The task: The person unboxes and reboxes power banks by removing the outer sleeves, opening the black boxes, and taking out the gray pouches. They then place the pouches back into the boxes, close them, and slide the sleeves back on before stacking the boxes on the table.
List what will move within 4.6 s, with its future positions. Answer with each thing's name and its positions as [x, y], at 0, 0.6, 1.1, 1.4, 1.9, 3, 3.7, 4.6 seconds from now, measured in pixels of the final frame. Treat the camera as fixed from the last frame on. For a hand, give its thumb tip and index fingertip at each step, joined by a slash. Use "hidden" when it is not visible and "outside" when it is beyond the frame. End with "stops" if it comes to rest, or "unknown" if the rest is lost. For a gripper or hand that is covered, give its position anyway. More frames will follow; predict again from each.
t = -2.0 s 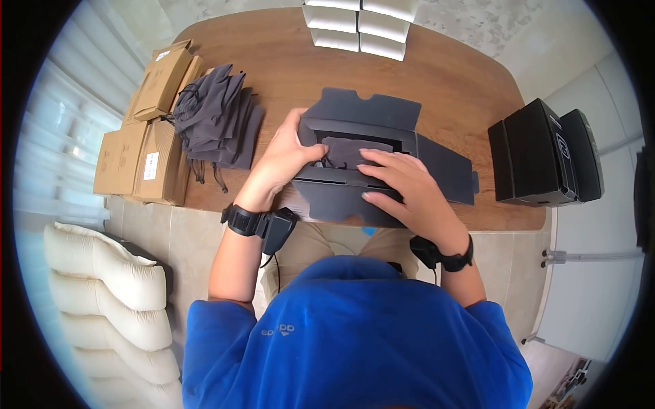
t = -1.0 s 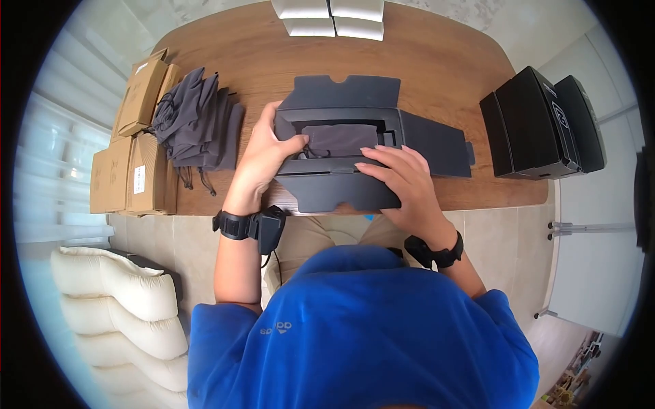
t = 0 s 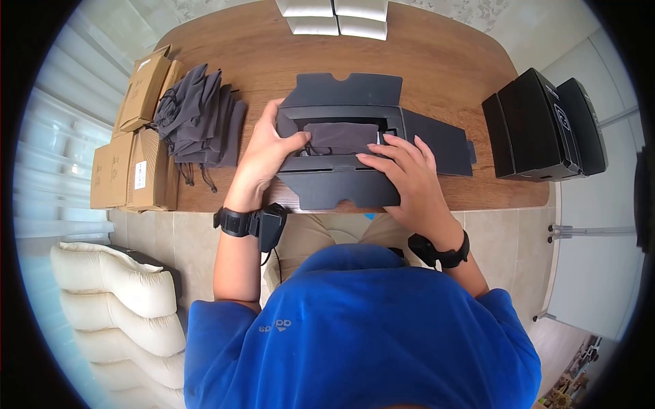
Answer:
black box with white robot drawing: [341, 141] [342, 142] [339, 147] [349, 160] [360, 165] [341, 153] [308, 156] [313, 159]
right hand: [386, 198]/[365, 160] [381, 197]/[366, 159] [385, 198]/[367, 163] [402, 210]/[383, 179] [388, 168]/[393, 133] [457, 161]/[438, 151] [316, 185]/[276, 170] [306, 206]/[280, 178]

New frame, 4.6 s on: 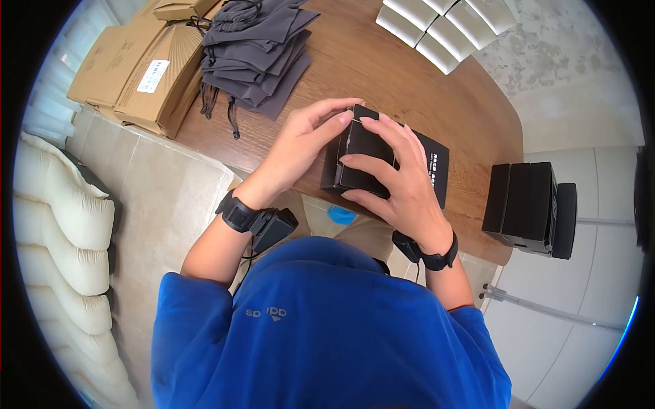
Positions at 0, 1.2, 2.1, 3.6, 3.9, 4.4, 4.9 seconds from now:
black box with white robot drawing: [384, 156] [386, 161] [429, 169] hidden [492, 174] [490, 173] [486, 170]
printed power bank sleeve: hidden hidden [520, 32] [519, 15] [584, 100] [474, 169] [404, 150]
left hand: [347, 115]/[362, 104] [347, 117]/[362, 108] [396, 204]/[381, 191] [499, 11]/[507, 3] [554, 96]/[569, 87] [446, 241]/[464, 225] [406, 84]/[400, 96]
right hand: [351, 198]/[346, 160] [341, 193]/[341, 160] [448, 201]/[454, 170] unknown

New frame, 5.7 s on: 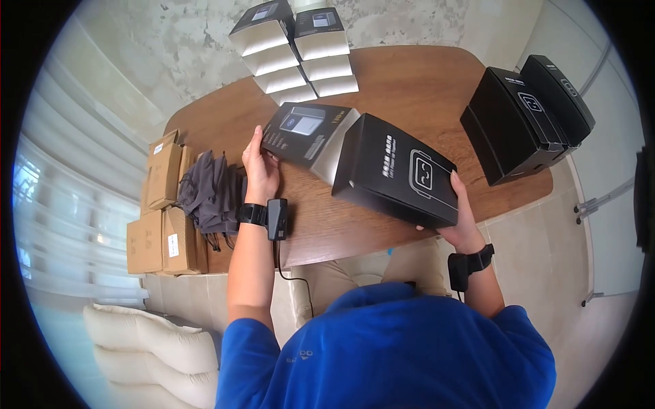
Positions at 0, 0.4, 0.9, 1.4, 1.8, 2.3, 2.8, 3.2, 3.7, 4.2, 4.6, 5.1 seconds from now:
black box with white robot drawing: [397, 172] [403, 172] [409, 182] [406, 163] hidden hidden hidden hidden hidden hidden hidden hidden
printed power bank sleeve: [308, 135] [312, 137] [344, 149] [359, 161] [377, 157] [417, 68] [425, 63] [427, 61] [439, 57] stops
left hand: [258, 129]/[268, 132] [257, 125]/[268, 129] [288, 129]/[305, 126] [310, 134]/[316, 117] [343, 160]/[321, 111] [347, 159]/[338, 132] [346, 159]/[346, 145] [346, 159]/[346, 153] [346, 159]/[348, 156] [347, 162]/[348, 158] [346, 160]/[348, 157] [329, 168]/[331, 165]
right hand: [457, 172]/[421, 174] [455, 172]/[431, 174] [439, 183]/[431, 178] [388, 193]/[393, 171] [411, 181]/[406, 164] [429, 82]/[423, 89] [438, 65]/[441, 72] [415, 77]/[414, 55] [433, 66]/[426, 51] [435, 69]/[432, 51] [401, 107]/[415, 94] [395, 139]/[397, 123]

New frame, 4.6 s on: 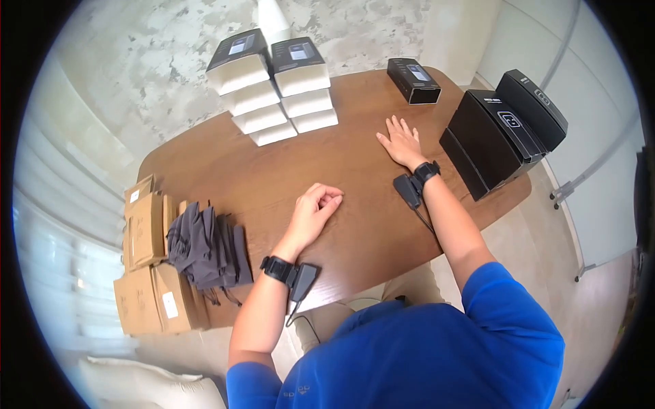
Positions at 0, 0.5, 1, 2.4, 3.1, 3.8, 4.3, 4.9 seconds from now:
black box with white robot drawing: [533, 105] [533, 105] [533, 105] [534, 108] [388, 195] [360, 203] [374, 203] [352, 210]
left hand: [338, 199]/[339, 195] [326, 211]/[325, 207] [304, 172]/[311, 170] [327, 182]/[332, 183] [326, 180]/[331, 182] [312, 170]/[318, 175] [284, 162]/[293, 179] [272, 161]/[280, 168]
right hand: [381, 136]/[392, 120] [380, 170]/[379, 152] [379, 177]/[378, 157] [556, 121]/[558, 108] [412, 220]/[432, 206] [505, 174]/[502, 153] [429, 207]/[425, 192] [393, 256]/[390, 252]

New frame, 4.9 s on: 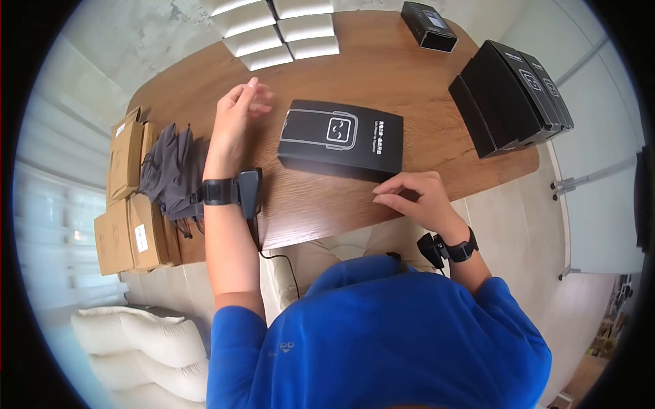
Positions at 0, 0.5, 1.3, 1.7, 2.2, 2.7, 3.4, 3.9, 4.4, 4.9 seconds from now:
black box with white robot drawing: [341, 138] [338, 143] [353, 147] [347, 142] [335, 155] [335, 156] [334, 158] [337, 144] [338, 142] [342, 144]
left hand: [258, 80]/[269, 90] [292, 93]/[300, 119] [324, 147]/[328, 111] [318, 133]/[323, 115] [301, 122]/[305, 121] [315, 145]/[314, 132] [319, 137]/[317, 126] [299, 124]/[314, 95] [304, 107]/[315, 101] [277, 83]/[306, 114]
right hand: [383, 197]/[380, 192] [341, 174]/[326, 117] [428, 109]/[429, 91] [425, 117]/[419, 110] [399, 181]/[397, 203] [370, 147]/[365, 130] [360, 188]/[358, 165] [354, 181]/[360, 156] [355, 180]/[364, 153] [361, 175]/[371, 152]

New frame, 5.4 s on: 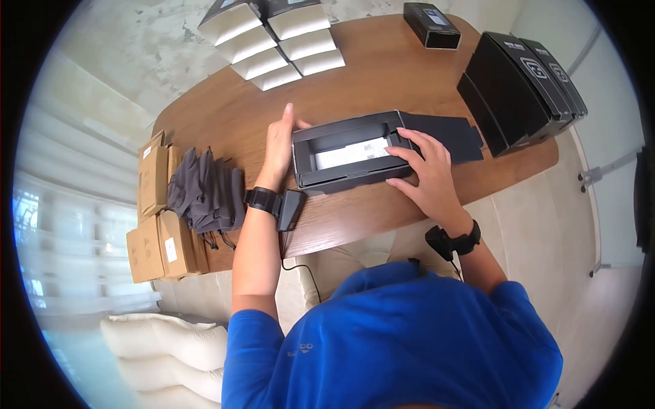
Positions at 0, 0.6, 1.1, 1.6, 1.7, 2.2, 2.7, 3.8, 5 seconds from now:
gray drawstring pouch: hidden hidden hidden [187, 176] [187, 176] [154, 169] [338, 122] [385, 65] [323, 128]
left hand: [288, 105]/[312, 131] [224, 128]/[227, 122] [226, 111]/[198, 91] [192, 184]/[175, 174] [188, 186]/[177, 178] [143, 190]/[137, 179] [310, 104]/[321, 92] [324, 108]/[311, 83] [323, 107]/[332, 105]
right hand: [395, 183]/[393, 150] [436, 175]/[438, 184] [413, 197]/[425, 205] [411, 198]/[422, 204] [411, 197]/[422, 203] [418, 202]/[424, 209] [374, 120]/[370, 85] [397, 55]/[394, 51] [341, 149]/[336, 124]

